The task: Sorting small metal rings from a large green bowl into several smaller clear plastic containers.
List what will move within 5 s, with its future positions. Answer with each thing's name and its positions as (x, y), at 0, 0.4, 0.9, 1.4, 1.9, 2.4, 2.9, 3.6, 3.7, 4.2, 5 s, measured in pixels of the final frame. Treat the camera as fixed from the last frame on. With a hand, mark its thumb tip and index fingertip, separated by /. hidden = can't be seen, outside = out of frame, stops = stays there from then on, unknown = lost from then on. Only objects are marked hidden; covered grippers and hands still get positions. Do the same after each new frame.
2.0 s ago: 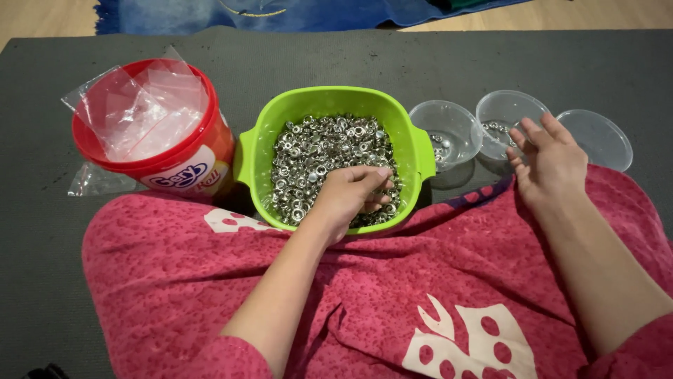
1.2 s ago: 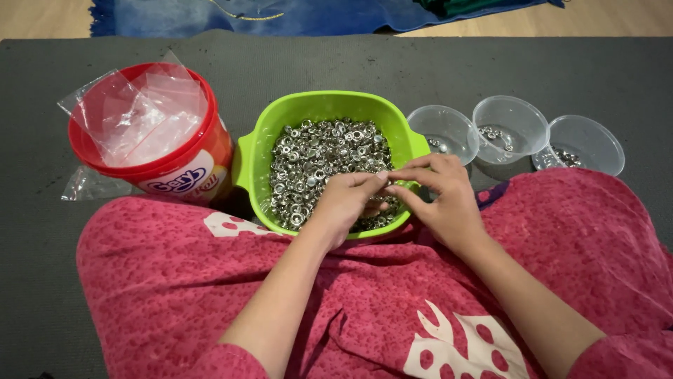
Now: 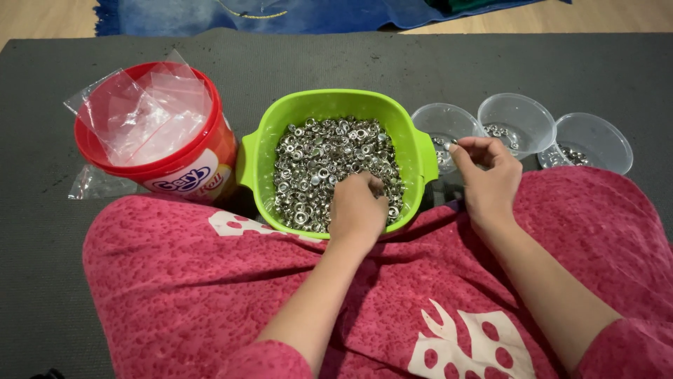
small silver metal ring: hidden hidden hidden (382, 181) (388, 168) (458, 137) hidden hidden hidden hidden hidden
left hand: (383, 202)/(384, 193) (376, 200)/(382, 203) (377, 200)/(379, 201) (382, 186)/(383, 181) (386, 173)/(386, 164) (390, 200)/(386, 187) (374, 201)/(378, 203) (379, 166)/(372, 162) (388, 170)/(379, 166) (387, 167)/(385, 170) (390, 175)/(386, 176)
right hand: (451, 150)/(460, 144) (452, 156)/(453, 137) (416, 169)/(409, 155) (417, 168)/(408, 156) (396, 178)/(394, 163) (457, 139)/(461, 139) (616, 137)/(643, 125) (388, 185)/(383, 159) (387, 186)/(385, 161) (388, 187)/(387, 167) (398, 173)/(393, 166)

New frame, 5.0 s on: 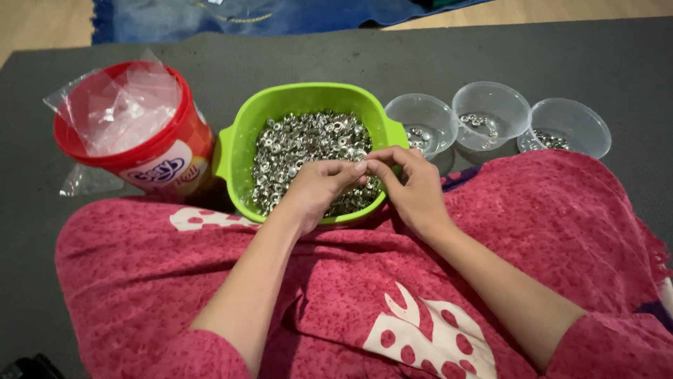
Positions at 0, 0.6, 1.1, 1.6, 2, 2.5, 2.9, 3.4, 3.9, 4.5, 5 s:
small silver metal ring: (365, 161) (374, 160) hidden hidden hidden (546, 93) (539, 89) hidden hidden hidden hidden
small silver metal ring: hidden hidden hidden hidden hidden hidden hidden hidden (349, 168) (383, 151) (513, 102)
left hand: (366, 167)/(365, 169) (359, 162)/(360, 164) (356, 169)/(362, 172) (356, 170)/(362, 171) (356, 172)/(362, 170) (356, 173)/(362, 171) (354, 173)/(362, 172) (355, 175)/(362, 174) (337, 149)/(338, 159) (331, 152)/(343, 163) (345, 173)/(345, 161)
right hand: (373, 165)/(368, 158) (375, 156)/(375, 166) (481, 102)/(483, 102) (574, 99)/(569, 94) (569, 97)/(566, 96) (552, 100)/(553, 91) (545, 98)/(546, 89) (511, 104)/(527, 85) (355, 190)/(354, 163) (381, 155)/(383, 151) (511, 110)/(518, 108)

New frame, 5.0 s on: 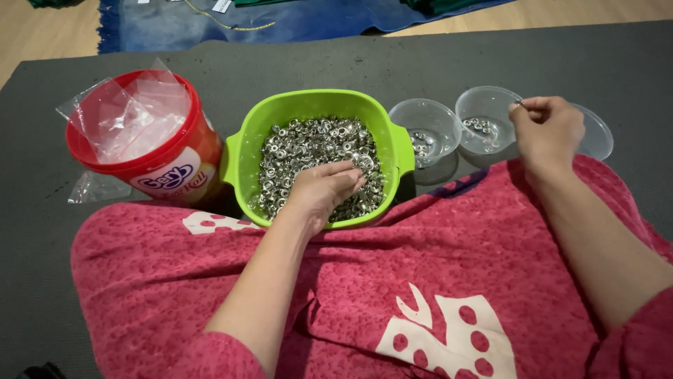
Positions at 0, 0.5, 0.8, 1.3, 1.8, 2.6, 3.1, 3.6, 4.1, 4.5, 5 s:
handful of silver metal rings: hidden hidden hidden (316, 167) (348, 186) (355, 185) stops
small silver metal ring: hidden hidden hidden hidden (356, 164) (373, 161) (491, 112) hidden hidden hidden hidden
small silver metal ring: hidden hidden hidden hidden hidden hidden hidden (368, 164) (370, 169) (432, 135) hidden
left hand: (351, 176)/(351, 164) (362, 206)/(352, 177) (358, 192)/(328, 167) (340, 170)/(339, 158) (350, 162)/(357, 161) (363, 175)/(366, 169) (352, 165)/(366, 168) (364, 166)/(370, 174) (368, 172)/(371, 170) (367, 171)/(369, 171) (361, 179)/(365, 171)
right hand: (517, 111)/(523, 109) (509, 116)/(518, 95) (464, 132)/(461, 108) (396, 163)/(386, 146) (367, 180)/(362, 159) (380, 164)/(374, 160) (496, 117)/(495, 106) (499, 115)/(503, 103) (375, 178)/(369, 163) (433, 131)/(432, 131) (458, 127)/(474, 100)

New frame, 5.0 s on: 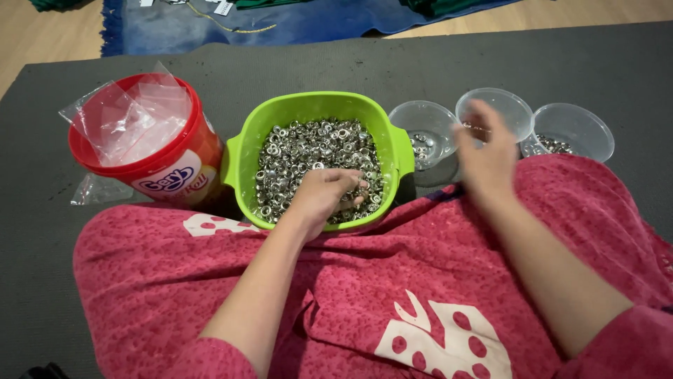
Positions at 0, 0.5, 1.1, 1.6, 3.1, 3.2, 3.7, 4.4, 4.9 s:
small silver metal ring: hidden hidden (357, 172) (360, 174) (374, 159) (374, 159) (377, 154) (428, 129) (497, 108)
left hand: (359, 182)/(364, 174) (345, 207)/(334, 199) (357, 180)/(355, 176) (362, 180)/(361, 180) (358, 178)/(362, 182) (358, 179)/(361, 183) stops
right hand: (456, 130)/(472, 104) (369, 186)/(364, 180) (366, 181)/(363, 171) (366, 188)/(361, 172) (376, 163)/(376, 160) (375, 164)/(376, 159) (378, 161)/(376, 148) (426, 134)/(432, 122) (497, 115)/(510, 106)

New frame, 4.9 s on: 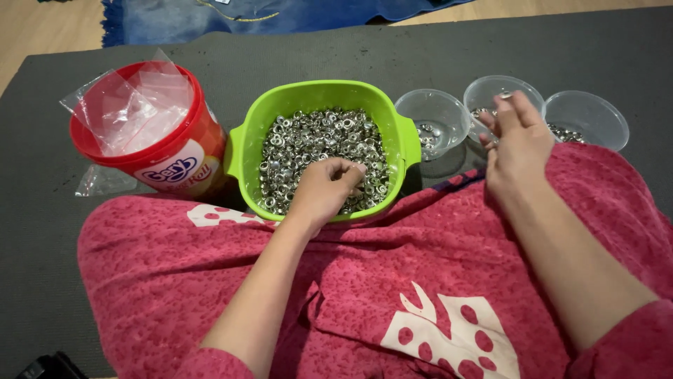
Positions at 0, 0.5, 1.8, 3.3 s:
left hand: (358, 174)/(364, 175) (355, 169)/(363, 171) (332, 140)/(356, 158) (355, 202)/(354, 184)
right hand: (506, 104)/(520, 94) (368, 172)/(367, 155) (561, 113)/(587, 86) (623, 117)/(652, 85)

